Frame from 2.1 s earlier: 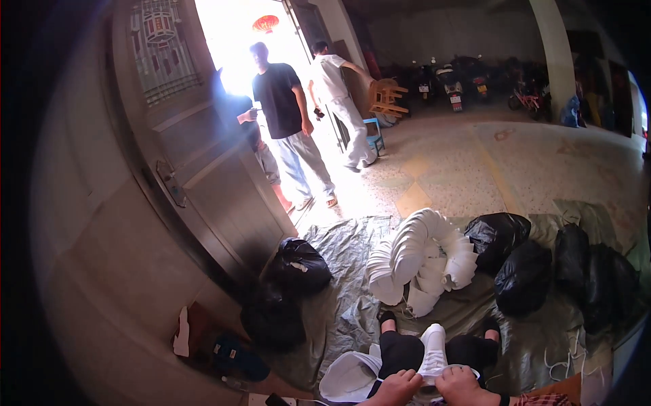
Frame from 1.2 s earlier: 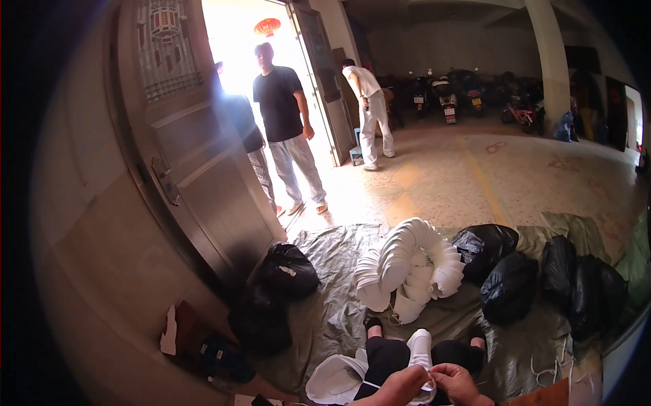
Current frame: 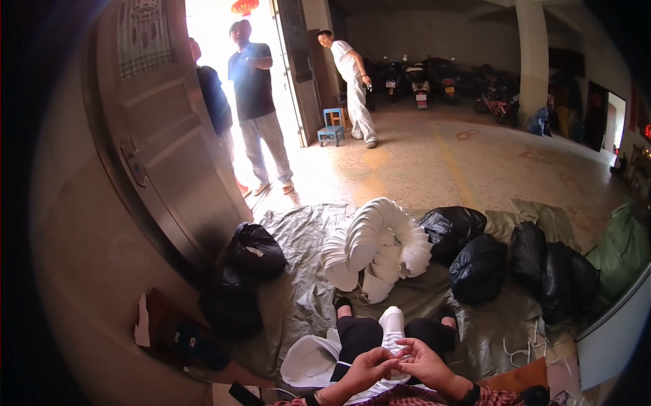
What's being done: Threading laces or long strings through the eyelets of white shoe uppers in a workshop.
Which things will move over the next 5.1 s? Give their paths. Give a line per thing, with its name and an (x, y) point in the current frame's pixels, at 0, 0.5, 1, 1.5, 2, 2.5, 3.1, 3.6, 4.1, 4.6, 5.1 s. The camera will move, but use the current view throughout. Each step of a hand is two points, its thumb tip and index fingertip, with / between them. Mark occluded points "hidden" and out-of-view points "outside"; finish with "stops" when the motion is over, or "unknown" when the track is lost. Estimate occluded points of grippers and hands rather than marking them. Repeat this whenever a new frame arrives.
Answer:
white shoe upper: (393, 333) (394, 336) (392, 343) (393, 340) (395, 346) (392, 336) (395, 343) (393, 341) (394, 338) (397, 343) (397, 343)
white shoelace: (397, 355) (390, 360) (395, 365) (393, 343) (395, 353) (393, 344) (392, 362) (395, 350) (398, 344) (398, 348) (385, 355)
left hand: (395, 361)/(394, 361) outside outside outside outside (447, 380)/(441, 369) (384, 362)/(376, 362) (401, 373)/(400, 368) (405, 362)/(400, 359) (395, 361)/(387, 361) (299, 373)/(307, 385)
right hand: (393, 364)/(396, 344) (401, 366)/(397, 332) (403, 386)/(398, 381) (416, 358)/(408, 348) (407, 355)/(408, 361) (403, 386)/(396, 376) (404, 385)/(420, 375) (409, 369)/(397, 362) (407, 368)/(404, 358) (428, 362)/(433, 360) (408, 365)/(403, 359)

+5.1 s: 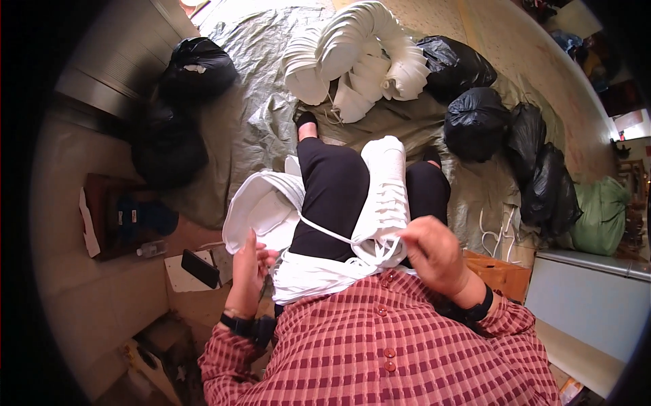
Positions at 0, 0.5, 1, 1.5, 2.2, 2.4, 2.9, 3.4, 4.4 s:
white shoelace: (390, 239) (407, 253) (407, 253) (407, 253) (407, 253) (407, 253) hidden hidden hidden
white shoe upper: (260, 213) (274, 193) (359, 207) (356, 220) (387, 182) (355, 183) (370, 203) (390, 204) (382, 184)
left hand: (251, 230)/(263, 245) (222, 205)/(223, 188) (285, 208)/(295, 189) (298, 222)/(296, 226) (360, 226)/(360, 209) (328, 209)/(334, 194) (338, 253)/(339, 240) (351, 261)/(353, 246) (368, 241)/(374, 233)
right hand: (407, 243)/(404, 234) (334, 278)/(323, 253) (361, 264)/(353, 253) (369, 272)/(363, 256) (437, 163)/(417, 162) (400, 242)/(405, 236) (418, 191)/(410, 185) (396, 244)/(417, 214) (387, 233)/(404, 208)

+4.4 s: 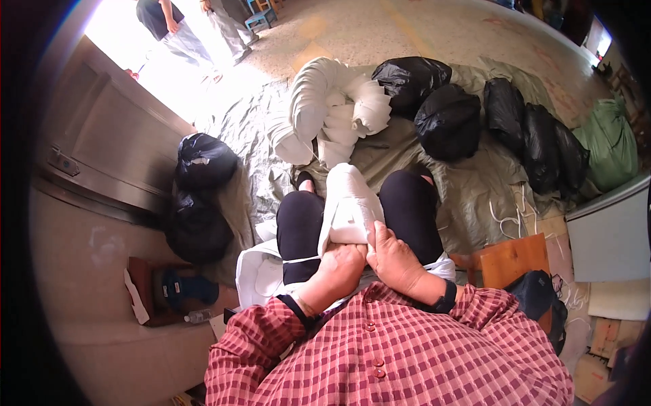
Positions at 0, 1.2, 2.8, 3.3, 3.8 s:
white shoelace: hidden hidden (375, 229) (391, 169) (362, 184)
left hand: (357, 260)/(360, 252) (338, 262)/(334, 241) (266, 230)/(273, 222) (255, 200)/(260, 196) (330, 248)/(332, 236)
right hand: (369, 248)/(379, 222) (381, 256)/(351, 236) (489, 194)/(489, 192) (540, 136)/(538, 138) (394, 227)/(384, 213)

